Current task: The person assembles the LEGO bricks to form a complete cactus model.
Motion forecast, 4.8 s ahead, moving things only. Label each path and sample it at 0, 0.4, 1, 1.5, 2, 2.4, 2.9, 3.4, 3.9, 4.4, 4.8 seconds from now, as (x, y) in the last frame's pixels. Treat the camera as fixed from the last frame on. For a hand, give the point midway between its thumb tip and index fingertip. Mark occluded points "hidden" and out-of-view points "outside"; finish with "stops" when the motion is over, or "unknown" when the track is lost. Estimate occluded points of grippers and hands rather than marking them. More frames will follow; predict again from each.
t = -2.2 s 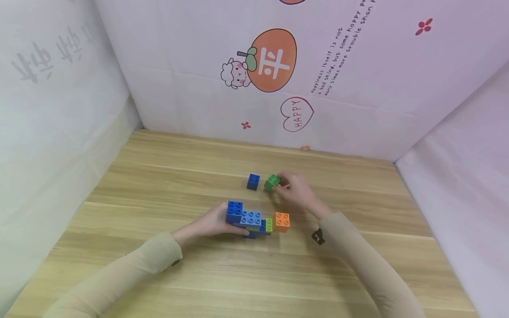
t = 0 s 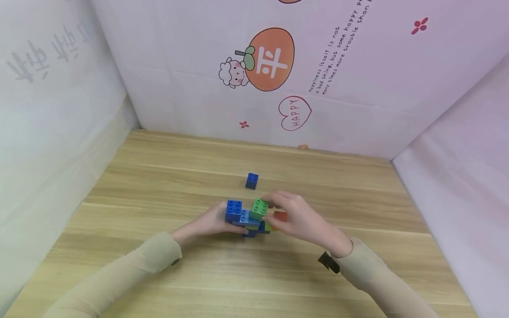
right hand: (267, 212) (265, 214) (261, 214) (261, 212) (261, 213) (260, 213) (261, 212) (262, 214) (262, 213) (269, 190) (269, 179)

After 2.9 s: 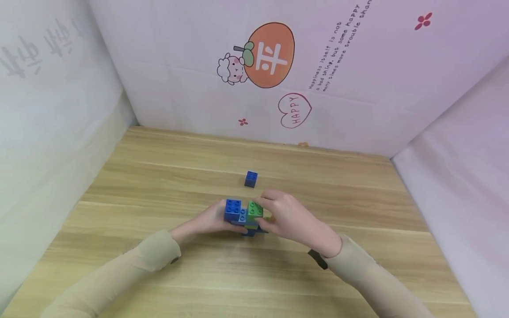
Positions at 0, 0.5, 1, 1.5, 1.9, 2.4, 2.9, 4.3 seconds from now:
blue square LEGO brick: (251, 178) (251, 178) (251, 178) (251, 178) (251, 178) (251, 178) (251, 179) (255, 188)
right hand: (260, 212) (261, 214) (261, 213) (269, 189) (268, 178) (263, 178) (259, 179) (263, 189)

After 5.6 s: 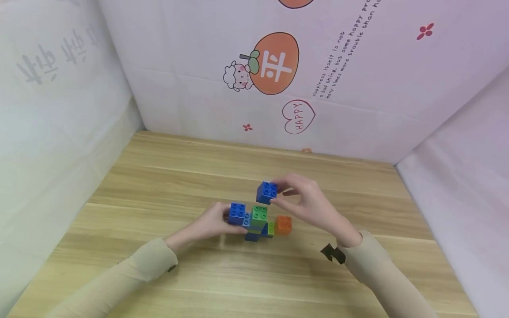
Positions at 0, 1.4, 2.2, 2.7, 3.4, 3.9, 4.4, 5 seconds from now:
blue square LEGO brick: (266, 192) (264, 207) stops
right hand: (275, 194) (272, 208) (268, 209) (265, 209) (266, 212) (272, 209) (287, 225) (290, 225)

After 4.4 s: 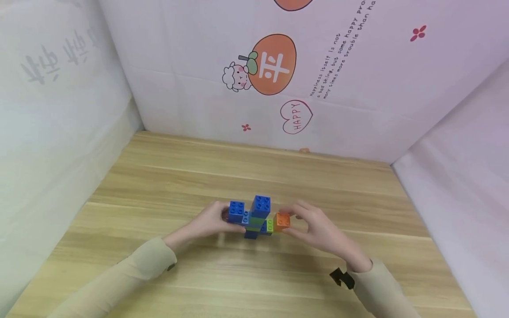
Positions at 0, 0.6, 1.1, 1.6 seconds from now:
left hand: (250, 223) (242, 219) (237, 216) (237, 212)

